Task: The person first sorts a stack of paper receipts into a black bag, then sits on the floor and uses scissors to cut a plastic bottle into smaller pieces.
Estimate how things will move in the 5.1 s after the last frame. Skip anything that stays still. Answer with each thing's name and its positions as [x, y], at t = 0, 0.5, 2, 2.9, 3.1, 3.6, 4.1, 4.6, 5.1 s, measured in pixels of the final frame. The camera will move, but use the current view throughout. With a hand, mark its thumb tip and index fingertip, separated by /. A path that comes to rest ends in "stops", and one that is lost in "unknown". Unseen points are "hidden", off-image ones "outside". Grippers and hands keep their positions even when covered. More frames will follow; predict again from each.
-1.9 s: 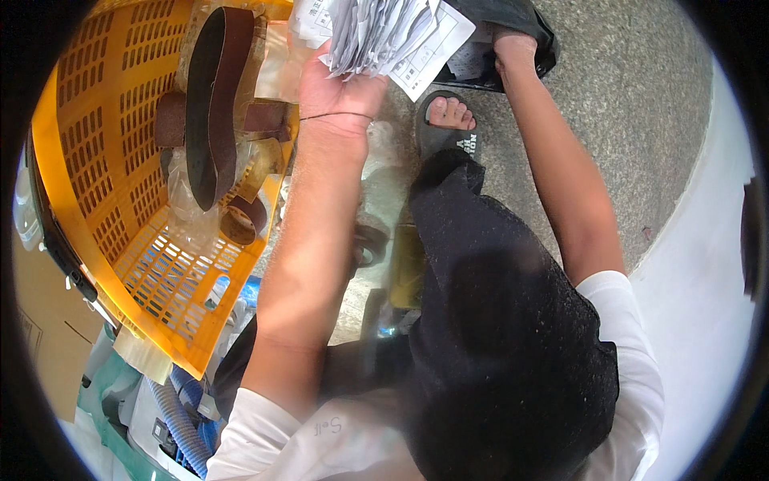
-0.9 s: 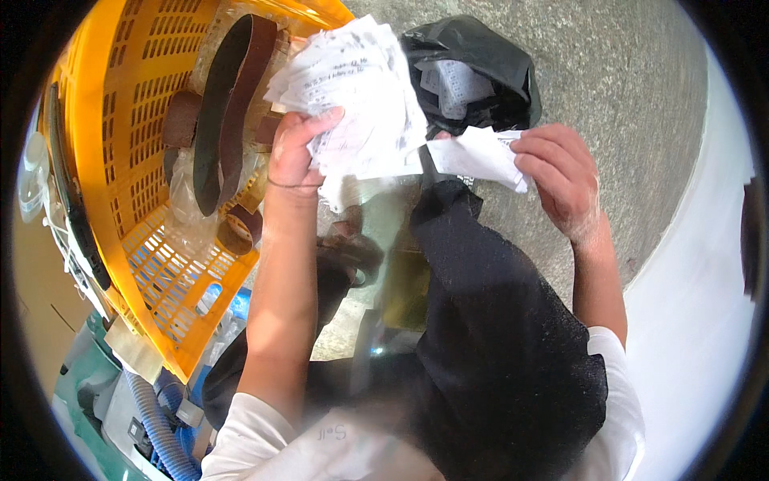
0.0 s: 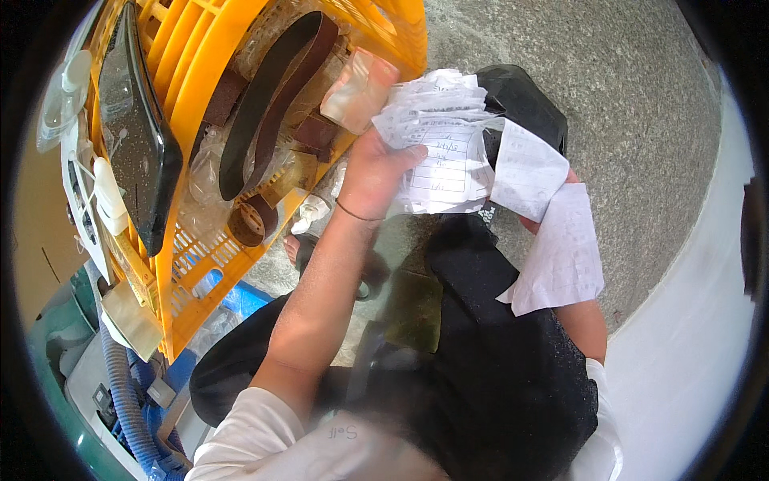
stack of white paper receipts: [439, 142] [427, 133] [420, 139] [418, 168] [449, 198] [457, 153] [463, 138] [385, 142] [415, 169]
black plastic bag: [525, 106] [525, 106] [525, 106] [525, 106] [506, 117] [524, 116] [519, 111] [483, 103] [485, 119]
loose white receipt slips: [547, 216] [477, 193] [510, 221] hidden hidden hidden hidden hidden hidden
left hand: [424, 148]/[421, 116] [415, 156]/[422, 125] [404, 159]/[405, 116] [406, 180]/[411, 149] [421, 198]/[447, 170] [431, 147]/[466, 130] [426, 138]/[454, 112] [373, 151]/[381, 121] [399, 181]/[407, 143]
right hand: [557, 178]/[531, 155] [526, 219]/[532, 210] [554, 189]/[545, 162] [493, 153]/[491, 146] [525, 134]/[525, 131] [484, 106]/[492, 119] [499, 87]/[478, 77] [475, 121]/[483, 110] [424, 113]/[426, 109]

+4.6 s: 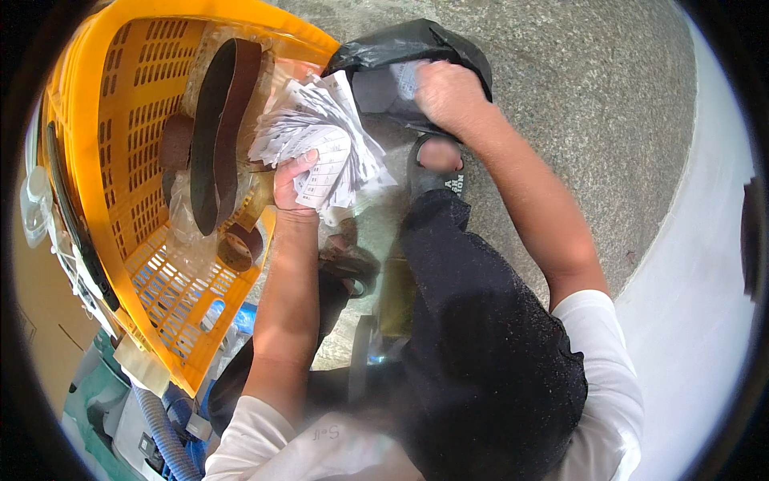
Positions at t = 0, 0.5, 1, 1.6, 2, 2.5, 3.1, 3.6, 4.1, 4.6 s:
stack of white paper receipts: [324, 142] [358, 160] [347, 134] [353, 130] [350, 119] [385, 130] [392, 141] [384, 143] [388, 147] [343, 152]
black plastic bag: [408, 72] [428, 86] [453, 99] [398, 75] stops
crumpled printed receipt slips: [406, 79] [421, 97] [434, 112] [448, 127] [316, 165] [369, 149] hidden hidden hidden hidden
left hand: [312, 155]/[317, 123] [342, 177]/[346, 136] [336, 151]/[340, 123] [351, 142]/[341, 111] [367, 152]/[354, 124] [406, 170]/[374, 123] [361, 142]/[363, 122] [361, 138]/[355, 123] [369, 144]/[360, 123] [327, 158]/[327, 129]
right hand: [416, 92]/[423, 78] [369, 99]/[371, 94] [451, 104]/[457, 91] [496, 129]/[497, 113] [420, 136]/[415, 117] [414, 144]/[417, 131] [432, 173]/[435, 151] [450, 166]/[443, 151] [399, 136]/[412, 121] [434, 107]/[429, 91]

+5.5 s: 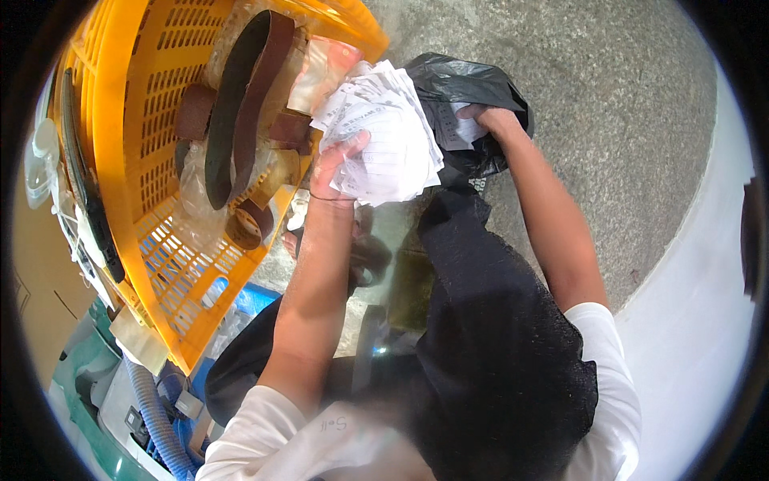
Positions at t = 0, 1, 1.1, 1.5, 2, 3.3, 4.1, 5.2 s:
stack of white paper receipts: [379, 132] [383, 128] [384, 129] [386, 127] [391, 127] [410, 111] [401, 122] [491, 137]
black plastic bag: [471, 106] [484, 102] [483, 104] [482, 102] [486, 106] [510, 107] [495, 93] [457, 83]
left hand: [363, 136]/[366, 109] [367, 131]/[364, 95] [367, 132]/[364, 96] [371, 130]/[369, 91] [376, 130]/[372, 91] [394, 110]/[382, 68] [389, 122]/[380, 83] [408, 96]/[398, 74]
right hand: [461, 113]/[460, 84] [493, 107]/[492, 103] [495, 108]/[493, 104] [501, 114]/[495, 105] [506, 129]/[506, 115] [516, 132]/[508, 111] [471, 96]/[457, 100] [527, 113]/[510, 98]

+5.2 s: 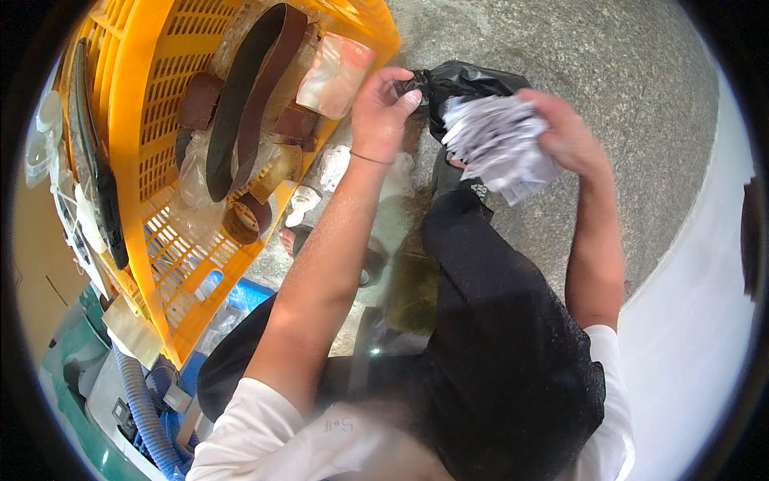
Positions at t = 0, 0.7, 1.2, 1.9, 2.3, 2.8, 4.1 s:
stack of white paper receipts: [499, 144] [465, 121] [454, 100] [471, 112] [480, 120] stops
black plastic bag: [466, 89] [470, 97] [470, 92] [467, 93] [464, 109] [475, 105] [459, 104]
white pieces in clear plastic packet: [339, 168] [339, 168] [339, 168] [339, 168] [339, 168] [339, 168] [550, 116]
left hand: [418, 99]/[409, 76] [417, 97]/[414, 65] [400, 88]/[399, 55] [425, 147]/[434, 121] [408, 114]/[392, 106] [339, 184]/[324, 167] [479, 167]/[464, 113]
right hand: [534, 123]/[517, 107] [464, 95]/[469, 92] [473, 107]/[477, 93] [461, 128]/[463, 108] [506, 129]/[538, 105] [544, 119]/[552, 102] [543, 134]/[547, 118]

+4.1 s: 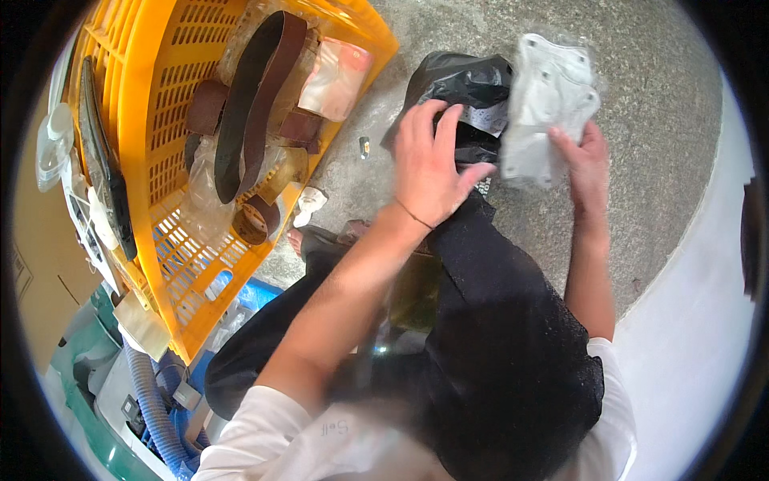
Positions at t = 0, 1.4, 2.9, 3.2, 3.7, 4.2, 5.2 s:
black plastic bag: [457, 102] [474, 103] hidden hidden hidden hidden hidden
white pieces in clear plastic packet: [547, 111] [468, 109] hidden hidden hidden hidden hidden
left hand: [477, 163]/[459, 110] [437, 125]/[415, 79] [234, 66]/[213, 63] [256, 88]/[234, 80] [357, 98]/[339, 90] [365, 206]/[329, 164] [210, 393]/[178, 392]
right hand: [541, 129]/[545, 112] [495, 118]/[505, 105] [455, 149]/[448, 131] [457, 152]/[451, 140] [479, 149]/[470, 145] [550, 140]/[553, 115] unknown

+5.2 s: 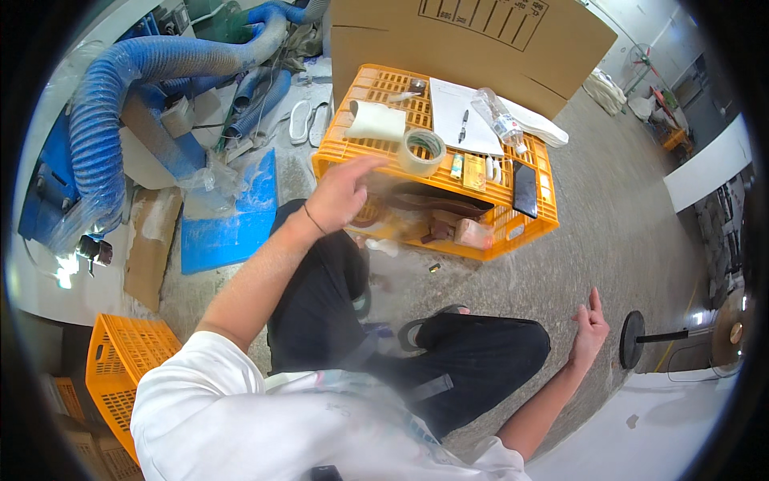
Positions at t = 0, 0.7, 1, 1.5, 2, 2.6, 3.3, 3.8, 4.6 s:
left hand: [357, 189]/[383, 163] [356, 161]/[369, 144] [368, 155]/[377, 145] [351, 163]/[354, 155] [326, 221]/[334, 212] [517, 263]/[506, 261] [598, 237]/[586, 244] [550, 109]/[539, 113] [561, 67]/[552, 74]
right hand: [577, 310]/[588, 292] [540, 313]/[543, 301] [537, 310]/[537, 300] [519, 295]/[518, 287] [508, 391]/[509, 393] [649, 312]/[642, 321] [665, 203]/[665, 210] [635, 147]/[635, 153] [567, 49]/[567, 53]

